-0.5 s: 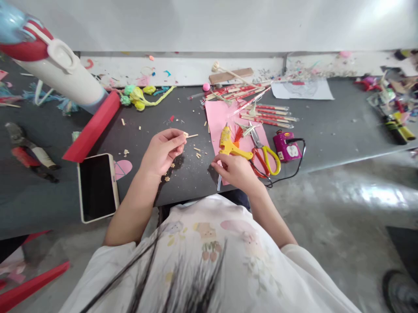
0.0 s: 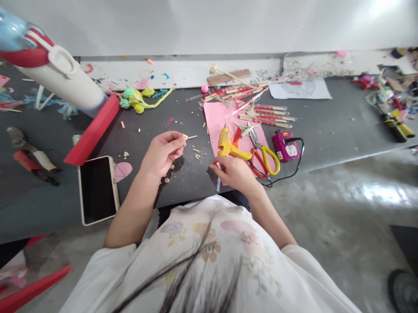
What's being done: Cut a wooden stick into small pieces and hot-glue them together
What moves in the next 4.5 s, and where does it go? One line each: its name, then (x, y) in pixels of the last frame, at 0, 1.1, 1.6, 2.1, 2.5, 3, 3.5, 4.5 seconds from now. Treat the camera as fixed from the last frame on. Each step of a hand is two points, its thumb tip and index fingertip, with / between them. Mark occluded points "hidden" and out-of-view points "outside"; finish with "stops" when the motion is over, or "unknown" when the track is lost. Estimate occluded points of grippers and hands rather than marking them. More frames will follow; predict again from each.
small cluster of glued wooden pieces: (185, 137) (187, 141) (190, 143) (204, 155) (204, 156) (205, 155) (205, 156) (207, 163)
left hand: (187, 140)/(184, 140) (191, 143)/(186, 145) (192, 145)/(188, 144) (199, 160)/(203, 156) (200, 160)/(202, 155) (204, 157)/(203, 157) (205, 157)/(204, 157) (205, 166)/(206, 162)
right hand: (213, 167)/(213, 168) (237, 155)/(237, 146) (231, 155)/(235, 143) (206, 160)/(204, 155) (205, 159)/(203, 155) (207, 157)/(204, 153) (207, 158)/(203, 155) (209, 162)/(208, 158)

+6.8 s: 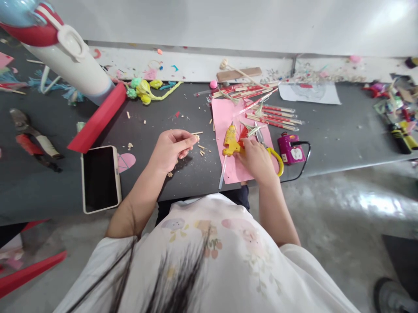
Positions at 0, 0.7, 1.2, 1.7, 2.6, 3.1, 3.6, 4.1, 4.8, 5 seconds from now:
yellow hot glue gun: (231, 143) (239, 136) (251, 142) (241, 153) (238, 155) (239, 156) stops
right hand: (236, 153)/(240, 143) (241, 150)/(242, 141) (245, 153)/(236, 149) (239, 166)/(229, 170) (237, 168)/(228, 172) (233, 172)/(227, 172) (230, 170)/(229, 170) stops

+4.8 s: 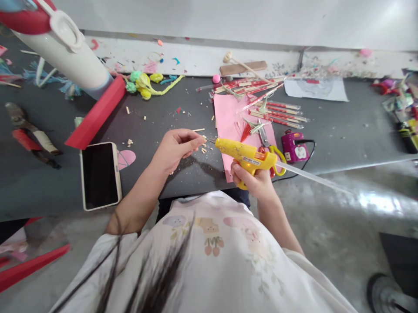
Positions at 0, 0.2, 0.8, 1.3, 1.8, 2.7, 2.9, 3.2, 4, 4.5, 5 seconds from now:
yellow hot glue gun: (246, 156) (246, 156) (247, 157) (245, 156) (250, 149) (231, 140) (232, 128) stops
small cluster of glued wooden pieces: (204, 138) (204, 138) (204, 138) (204, 138) (200, 134) (191, 126) (190, 125) (190, 126) (202, 135) (205, 139) (205, 139)
left hand: (207, 140)/(203, 142) (206, 140)/(203, 142) (206, 140)/(202, 141) (205, 140)/(202, 141) (204, 136)/(199, 139) (195, 127)/(191, 130) (194, 125)/(190, 129) (194, 126)/(191, 129) (203, 135)/(200, 138) (206, 140)/(202, 143) (206, 141)/(203, 143)
right hand: (233, 166)/(232, 168) (233, 166)/(232, 168) (234, 166)/(233, 170) (234, 166)/(233, 169) (238, 158)/(238, 160) (233, 148)/(235, 147) (221, 142)/(222, 143) (215, 135)/(216, 135) (220, 138)/(220, 137) (229, 127)/(230, 137) (217, 137)/(219, 139)

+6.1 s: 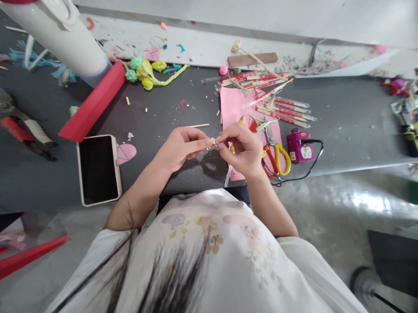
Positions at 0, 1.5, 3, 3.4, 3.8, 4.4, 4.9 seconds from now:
small cluster of glued wooden pieces: (213, 141) (212, 140) (211, 138) (213, 137) (216, 137) (219, 146) (217, 148)
left hand: (216, 143)/(208, 147) (216, 141)/(208, 146) (214, 141)/(206, 147) (216, 138)/(208, 144) (217, 142)/(215, 138) (212, 147)/(212, 143) (208, 151)/(211, 145)
right hand: (218, 145)/(216, 142) (216, 142)/(216, 144) (215, 139)/(215, 139) (217, 138)/(217, 133) (218, 142)/(220, 136) (223, 149)/(221, 146) (222, 152)/(219, 149)

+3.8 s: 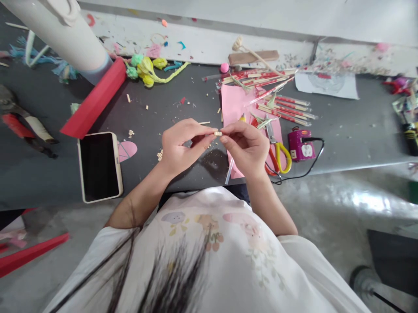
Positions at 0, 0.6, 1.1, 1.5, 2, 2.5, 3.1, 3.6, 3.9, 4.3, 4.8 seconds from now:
small cluster of glued wooden pieces: (217, 133) (220, 142) (218, 145) (219, 141) (218, 135) stops
left hand: (218, 138)/(216, 134) (213, 144)/(213, 140) (209, 148)/(212, 142) (217, 145)/(214, 142) (221, 138)/(214, 139) stops
right hand: (219, 138)/(221, 132) (224, 146)/(222, 142) (223, 148)/(220, 146) (223, 143)/(221, 142) (222, 138)/(221, 136) (220, 137)/(219, 139) stops

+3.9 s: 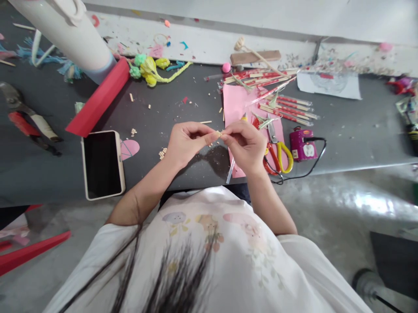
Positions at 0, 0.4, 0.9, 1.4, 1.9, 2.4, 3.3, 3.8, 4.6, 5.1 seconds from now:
yellow hot glue gun: (242, 130) (242, 130) (242, 130) (242, 130) (242, 130) (242, 130) (242, 130) (244, 137) (255, 131) (291, 134)
small cluster of glued wooden pieces: (218, 134) (218, 134) (219, 134) (219, 134) (220, 133) (219, 135) (210, 123) (210, 123) (210, 125) (213, 127)
left hand: (223, 135)/(216, 136) (223, 135)/(216, 136) (223, 135)/(216, 137) (222, 135)/(216, 136) (222, 135)/(217, 137) (222, 136)/(216, 139) (210, 124)/(206, 128) (212, 124)/(207, 128) (212, 125)/(208, 128) (214, 128)/(209, 130)
right hand: (221, 135)/(223, 138) (220, 134)/(223, 137) (220, 134)/(223, 137) (220, 137)/(216, 129) (219, 137)/(219, 132) (219, 137)/(218, 134) (248, 129)/(242, 123) (247, 150)/(254, 133) (257, 146)/(258, 132) (268, 145)/(267, 137)

